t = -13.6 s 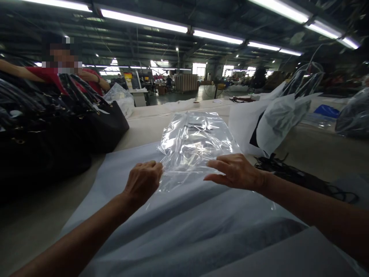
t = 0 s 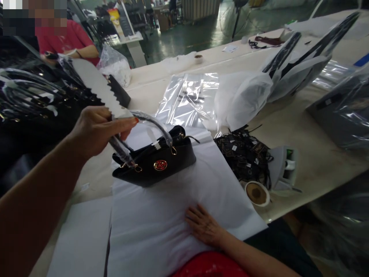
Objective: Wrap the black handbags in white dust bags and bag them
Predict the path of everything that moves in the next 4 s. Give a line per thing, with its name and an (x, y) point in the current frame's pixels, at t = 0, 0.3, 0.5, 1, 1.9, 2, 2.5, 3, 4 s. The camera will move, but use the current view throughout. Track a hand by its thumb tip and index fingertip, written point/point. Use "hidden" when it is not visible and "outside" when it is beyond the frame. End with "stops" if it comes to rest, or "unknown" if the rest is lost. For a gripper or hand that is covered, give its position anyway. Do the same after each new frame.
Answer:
left hand: (130, 117)/(118, 127) (135, 192)/(113, 170) (172, 251)/(176, 233) (183, 247)/(182, 232) (181, 240)/(180, 225) (182, 240)/(180, 226) (181, 239)/(180, 226) (226, 247)/(223, 230) (177, 226)/(181, 221)
right hand: (192, 234)/(183, 220) (206, 252)/(195, 238) (206, 249)/(195, 231) (244, 209)/(239, 201) (262, 229)/(256, 228) (260, 223)/(257, 226) (261, 238)/(249, 217) (254, 232)/(244, 211) (218, 238)/(205, 219)

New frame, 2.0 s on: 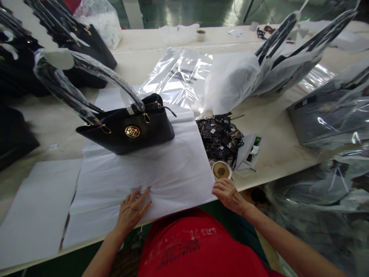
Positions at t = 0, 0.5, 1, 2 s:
left hand: (146, 201)/(148, 190) (146, 200)/(147, 190) (184, 208)/(185, 196) (138, 182)/(144, 181)
right hand: (215, 191)/(213, 194) (215, 204)/(209, 188) (210, 199)/(207, 183) (171, 193)/(160, 174)

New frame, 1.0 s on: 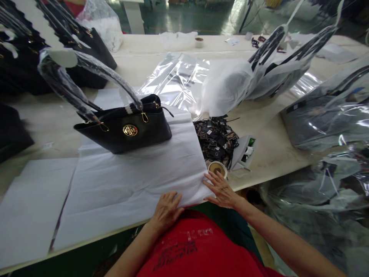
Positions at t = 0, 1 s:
left hand: (180, 208)/(181, 196) (134, 180)/(140, 179)
right hand: (205, 199)/(203, 183) (167, 190)/(156, 171)

